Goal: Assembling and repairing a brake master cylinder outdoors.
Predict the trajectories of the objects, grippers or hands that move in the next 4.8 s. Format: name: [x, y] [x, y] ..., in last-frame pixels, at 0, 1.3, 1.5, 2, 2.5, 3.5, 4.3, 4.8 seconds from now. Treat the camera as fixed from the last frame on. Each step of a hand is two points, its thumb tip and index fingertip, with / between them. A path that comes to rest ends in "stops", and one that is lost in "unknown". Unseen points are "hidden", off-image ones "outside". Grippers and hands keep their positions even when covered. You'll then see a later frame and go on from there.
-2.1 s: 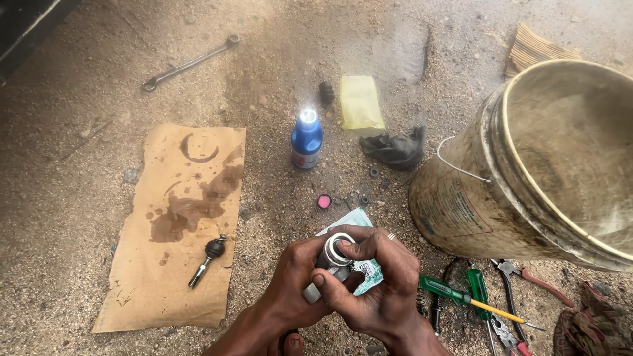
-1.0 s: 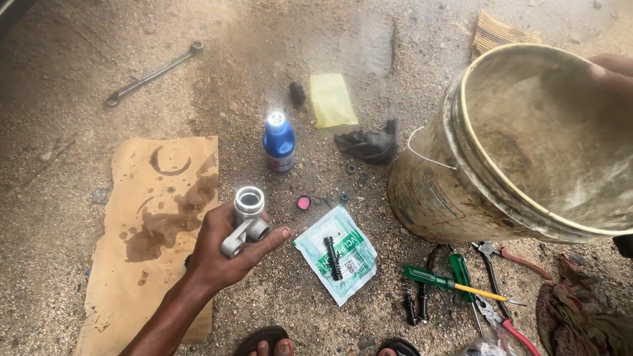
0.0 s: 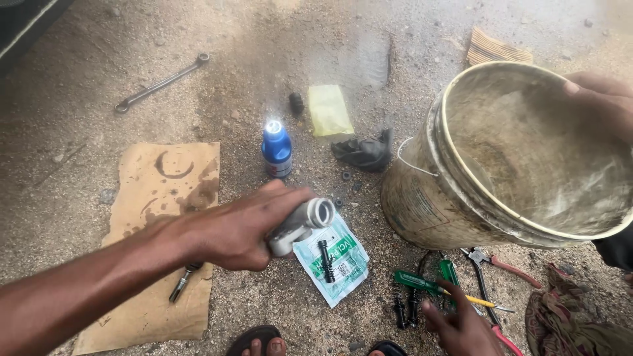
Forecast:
silver brake master cylinder: [302, 223] [400, 118] [416, 80] [403, 99] [362, 107] [375, 59] [433, 12] outside
green screwdriver with yellow shaft: [443, 291] [427, 205] [428, 185] [449, 126] [417, 275] [431, 219] [435, 185] [416, 156]
left hand: [288, 252]/[313, 223] [434, 108]/[431, 90] [444, 91]/[448, 72] [384, 23]/[389, 47] [352, 17]/[374, 45] outside/[384, 2] outside outside
right hand: [570, 85]/[552, 87] [422, 124]/[405, 157] [416, 126]/[412, 136] [407, 155]/[404, 137] [445, 299]/[417, 278] [451, 223]/[462, 187] [443, 179]/[465, 153] [432, 124]/[412, 99]

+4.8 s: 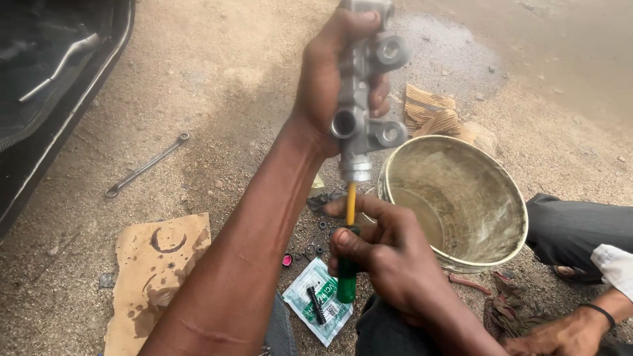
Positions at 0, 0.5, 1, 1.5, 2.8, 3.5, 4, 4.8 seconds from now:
silver brake master cylinder: [358, 94] [380, 68] [392, 64] [350, 90] [312, 313] outside outside outside
green screwdriver with yellow shaft: [350, 227] [373, 212] [397, 221] [335, 249] hidden outside outside outside
left hand: [360, 16]/[379, 26] outside/[405, 14] outside/[412, 11] outside/[391, 13] [291, 267]/[324, 230] [286, 350]/[327, 317] outside/[333, 342] outside
right hand: [346, 227]/[337, 204] [359, 221]/[344, 190] [390, 228]/[375, 196] [327, 261]/[324, 230] [473, 165]/[474, 131] outside unknown

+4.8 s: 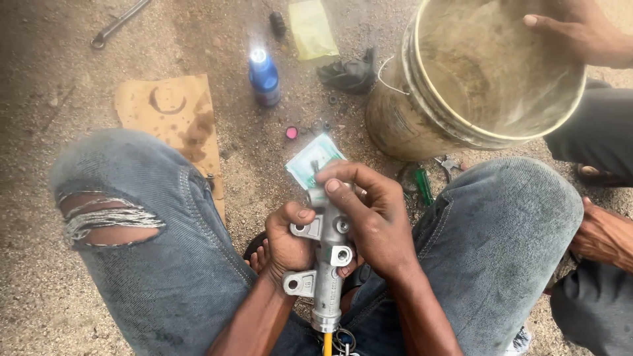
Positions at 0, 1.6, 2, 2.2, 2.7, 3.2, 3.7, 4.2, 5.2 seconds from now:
silver brake master cylinder: [331, 252] [329, 272] [333, 270] [318, 273] [337, 269] [330, 274] [337, 284] stops
left hand: [304, 209]/[343, 215] [296, 284]/[310, 267] [299, 262]/[283, 243] [272, 253]/[259, 233] [273, 260]/[289, 249] [276, 240]/[298, 234] [292, 291]/[320, 271] [304, 248]/[347, 227] [306, 249]/[348, 239]
right hand: [329, 184]/[319, 182] [316, 230]/[307, 225] [317, 224]/[306, 219] [363, 183]/[346, 171] [336, 163]/[325, 158] [325, 166]/[331, 171] [361, 249]/[355, 234] [349, 278]/[338, 249] [341, 272]/[355, 263]

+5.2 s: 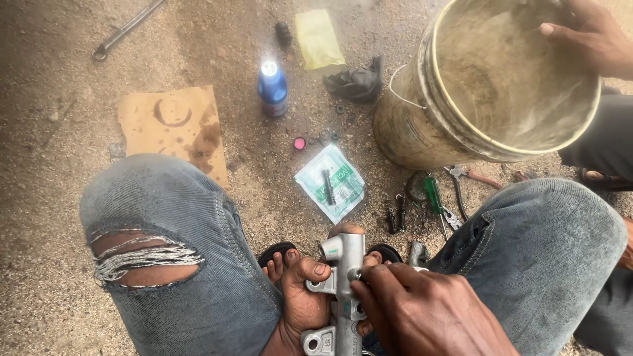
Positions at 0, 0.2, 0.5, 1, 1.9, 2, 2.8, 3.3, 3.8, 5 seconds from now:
silver brake master cylinder: [346, 300] [347, 303] [349, 300] [348, 299] [349, 302] [347, 306] [337, 300] [330, 291] [333, 294] [359, 285]
left hand: [318, 264]/[359, 252] [315, 260]/[355, 253] [314, 263]/[344, 253] [320, 268]/[355, 230] [320, 270]/[355, 237] [320, 270]/[354, 247] [300, 349]/[315, 334] [307, 266]/[314, 260] [307, 265]/[311, 261] [330, 258]/[365, 219]
right hand: [359, 291]/[371, 281] [361, 292]/[387, 292] [361, 277]/[384, 281] [360, 281]/[392, 288] [358, 285]/[385, 289] [357, 275]/[383, 288] [352, 281]/[373, 274] [353, 290]/[377, 283] [362, 286]/[383, 282] [518, 242]/[509, 245]

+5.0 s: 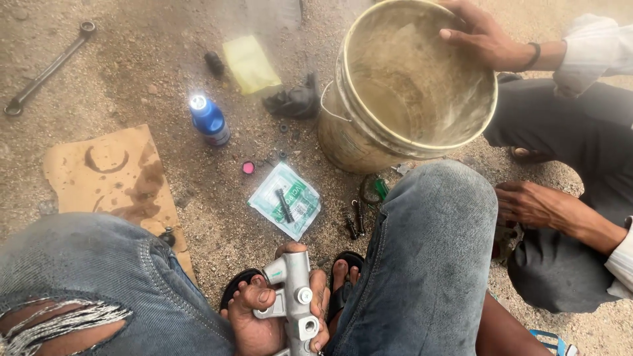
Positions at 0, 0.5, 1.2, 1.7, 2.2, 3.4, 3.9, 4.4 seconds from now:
green screwdriver with steel shaft: [381, 189] [436, 199] [552, 222] [555, 216] [526, 267] [572, 259] [578, 249] [585, 222]
right hand: [473, 225]/[466, 229] [481, 247]/[474, 247] [551, 242]/[522, 264] [565, 250]/[518, 259] [551, 254]/[523, 255] [571, 273]/[560, 253] [585, 256]/[562, 231] [577, 226]/[560, 216]

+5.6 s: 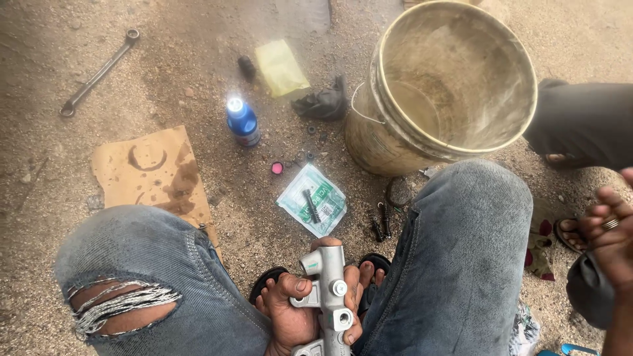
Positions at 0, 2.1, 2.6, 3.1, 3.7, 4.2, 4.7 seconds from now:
green screwdriver with steel shaft: hidden hidden hidden [563, 247] [435, 201] [432, 177] [448, 195]
left hand: [303, 282]/[334, 239] [305, 320]/[330, 292] [303, 286]/[333, 241] [301, 281]/[331, 239] [299, 280]/[331, 239] stops
right hand: [626, 195]/[612, 190] [346, 262]/[326, 249] unknown

